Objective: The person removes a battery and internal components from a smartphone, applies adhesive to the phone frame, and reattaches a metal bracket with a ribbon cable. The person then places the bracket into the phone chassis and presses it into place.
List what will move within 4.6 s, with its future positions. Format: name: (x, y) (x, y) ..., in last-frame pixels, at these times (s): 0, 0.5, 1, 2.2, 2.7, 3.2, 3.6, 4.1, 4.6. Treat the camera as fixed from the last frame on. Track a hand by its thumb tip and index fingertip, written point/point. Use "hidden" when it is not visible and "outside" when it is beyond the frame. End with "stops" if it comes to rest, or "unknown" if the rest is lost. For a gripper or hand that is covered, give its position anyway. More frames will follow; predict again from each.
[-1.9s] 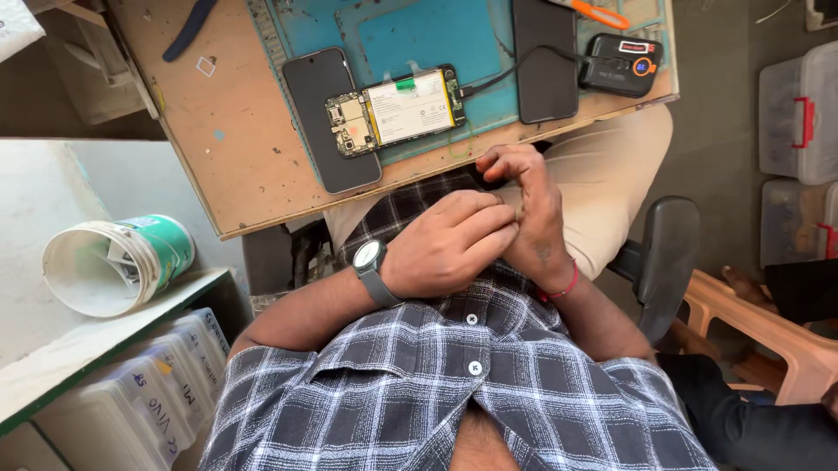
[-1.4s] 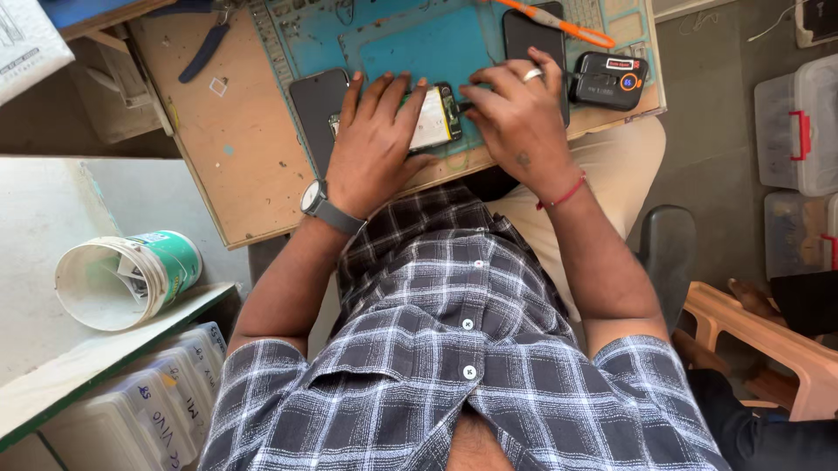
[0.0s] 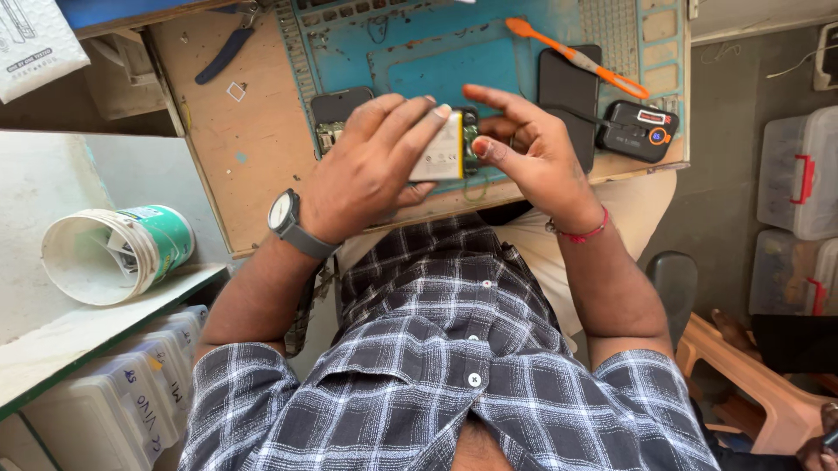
opened smartphone chassis: (399, 147) (417, 79) (386, 121) (369, 172) (377, 157) (394, 146) (384, 154) (389, 168) (400, 160)
white phone battery with green tab: (439, 147) (438, 90) (404, 146) (532, 125) (546, 98) (534, 102) stops
left hand: (423, 193)/(441, 109) (347, 136)/(226, 16) (296, 142)/(408, 73) (300, 165)/(402, 134) (306, 136)/(397, 102) (321, 144)/(426, 113) (324, 168)/(424, 123) (328, 165)/(427, 141) (346, 171)/(440, 132)
right hand: (476, 145)/(468, 95) (504, 98)/(503, 57) (458, 173)/(496, 114) (549, 141)/(596, 141) (561, 97)/(582, 67) (432, 222)/(438, 191) (417, 241)/(428, 210) (439, 213)/(447, 208) (425, 223)/(431, 182)

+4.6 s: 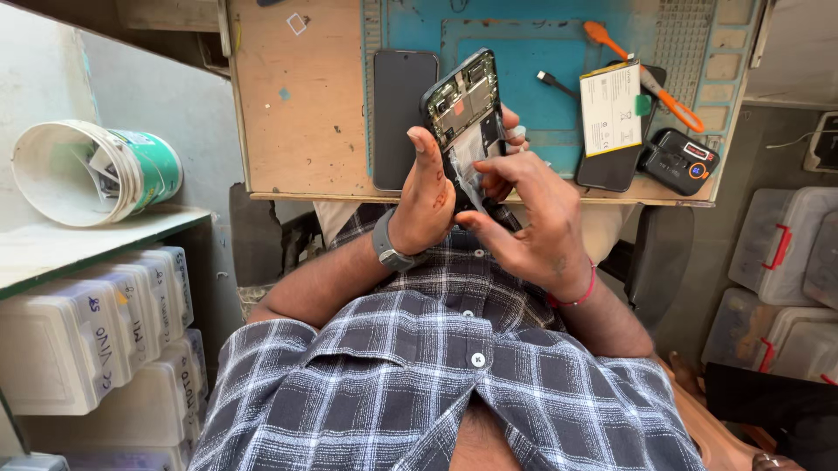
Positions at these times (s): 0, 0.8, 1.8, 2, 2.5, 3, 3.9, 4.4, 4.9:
opened smartphone chassis: (467, 135) (455, 135) (443, 134) (458, 136) (547, 114) (531, 140) (490, 152) (474, 180) (464, 196)
left hand: (409, 133)/(504, 119) (402, 149)/(489, 105) (470, 119)/(475, 74) (480, 122)/(491, 82) (454, 112)/(459, 89) (420, 130)/(449, 118) (370, 135)/(393, 126) (356, 181)/(375, 157) (342, 197)/(358, 180)
right hand: (466, 207)/(486, 166) (494, 167)/(502, 165) (483, 229)/(509, 189) (491, 194)/(484, 186) (614, 166)/(594, 159) (619, 192)/(584, 176) (590, 220)/(550, 192) (587, 229)/(548, 204) (591, 250)/(555, 227)

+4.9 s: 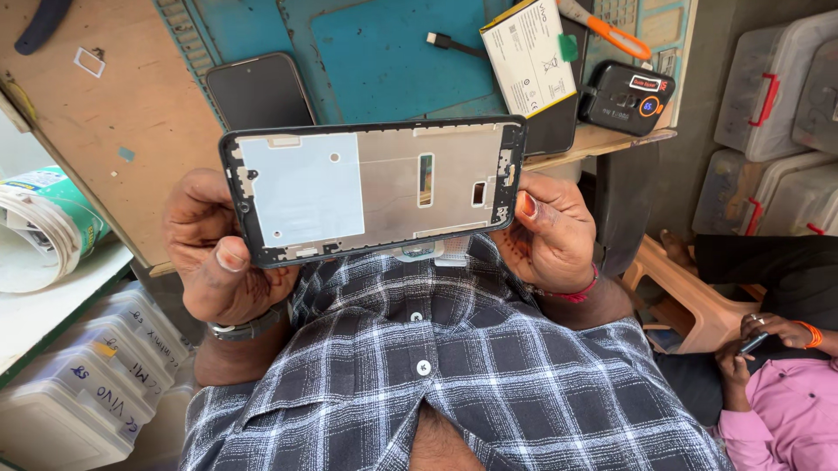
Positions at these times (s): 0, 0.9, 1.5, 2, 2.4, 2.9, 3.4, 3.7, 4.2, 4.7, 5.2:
opened smartphone chassis: (376, 187) (378, 199) (385, 201) (392, 194) (405, 187) (389, 117) (377, 95) (373, 92) (376, 77) stops
left hand: (225, 245)/(246, 206) (231, 261)/(248, 206) (235, 248)/(263, 184) (234, 231)/(276, 172) (255, 237)/(285, 167) (293, 160)/(298, 130) (315, 137)/(303, 107) (305, 133)/(284, 92) (239, 179)/(215, 125) (257, 213)/(227, 149) (383, 140)/(355, 64)
right hand: (535, 202)/(492, 183) (537, 211)/(493, 201) (540, 224)/(495, 218) (546, 227)/(501, 222) (557, 208)/(510, 209) (485, 132)/(481, 93) (460, 105)/(460, 62) (465, 86)/(466, 58) unknown

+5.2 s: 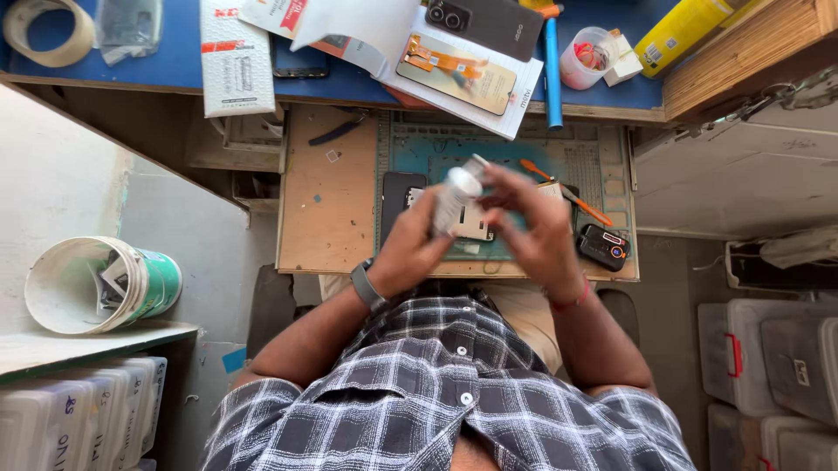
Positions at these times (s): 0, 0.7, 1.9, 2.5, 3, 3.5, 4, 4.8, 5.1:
white glue tube: (456, 196) (329, 78) (295, 23) (84, 69) (101, 125) (388, 160) (461, 265) (534, 305) (549, 268)
small glue tube cap: hidden (291, 5) outside outside (223, 100) (378, 123) (432, 236) (474, 292) (489, 247)
phone display panel with orange ribbon cable: (457, 75) (441, 70) outside outside outside stops
open white lined notebook: (406, 55) (406, 55) (389, 19) outside outside stops
left hand: (454, 232)/(453, 190) (351, 62)/(355, 30) (363, 16)/(314, 2) outside/(92, 11) (166, 101)/(132, 104) (397, 182)/(408, 168) (453, 255)/(454, 220) (481, 287)/(471, 284) (488, 251)/(478, 251)
right hand: (482, 213)/(489, 169) (457, 117)/(470, 63) (474, 38)/outside unknown

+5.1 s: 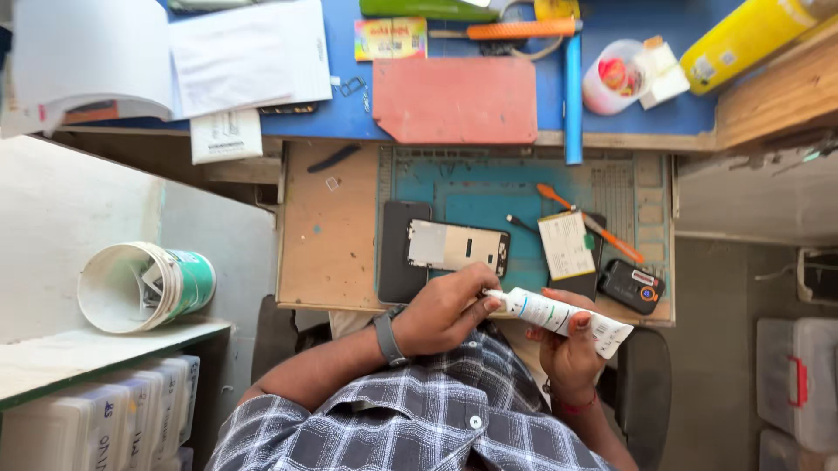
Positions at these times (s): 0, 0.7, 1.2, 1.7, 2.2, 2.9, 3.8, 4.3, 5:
opened smartphone chassis: (457, 247) (457, 247) (457, 247) (457, 247) (452, 255) (471, 111) (479, 108) stops
white glue tube: (566, 318) (556, 309) (565, 323) (667, 345) (681, 338) (652, 191) (504, 115) stops
small glue tube cap: (494, 296) (490, 287) (491, 292) (487, 215) (481, 216) (481, 216) hidden hidden hidden
left hand: (491, 303)/(483, 297) (489, 295)/(497, 277) (495, 292)/(489, 294) (485, 221)/(477, 215) (424, 282)/(441, 206) (445, 155)/(427, 62) (439, 166)/(403, 74) stops
right hand: (586, 318)/(551, 294) (576, 305)/(542, 285) (586, 328)/(556, 299) (719, 364)/(675, 330) (730, 349)/(676, 324) (696, 193)/(644, 181) (500, 104)/(493, 111) (497, 101)/(490, 108) (500, 99)/(497, 103)

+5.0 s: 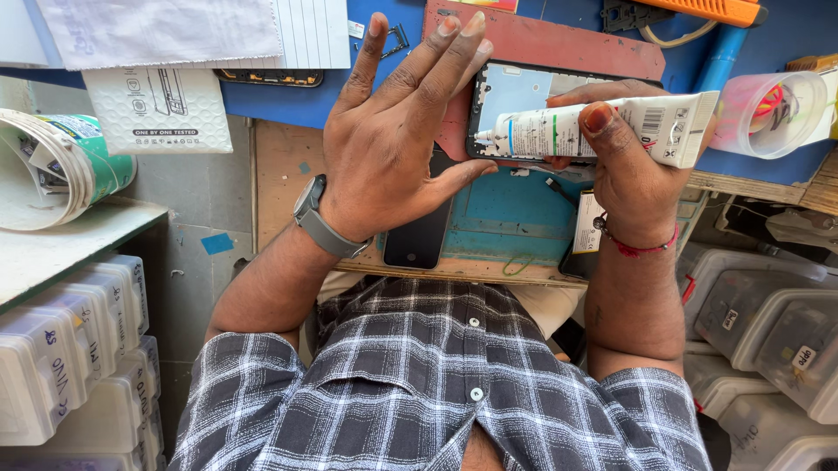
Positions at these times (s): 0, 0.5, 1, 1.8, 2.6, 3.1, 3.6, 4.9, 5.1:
white glue tube: (600, 132) (602, 127) (604, 119) (608, 114) (613, 108) (612, 103) (613, 101) (595, 120) (581, 131)
left hand: (493, 172)/(479, 50) (493, 172)/(477, 51) (495, 171)/(476, 51) (493, 170)/(477, 50) (495, 171)/(480, 48) (493, 168)/(475, 47) (497, 169)/(474, 47) (490, 170)/(464, 32) (493, 168)/(463, 32)
right hand: (604, 117)/(590, 107) (606, 110)/(585, 105) (609, 105)/(593, 95) (617, 98)/(612, 84) (621, 96)/(613, 84) (622, 87)/(600, 78) (622, 85)/(600, 73) (592, 107)/(580, 78) (574, 119)/(580, 85)

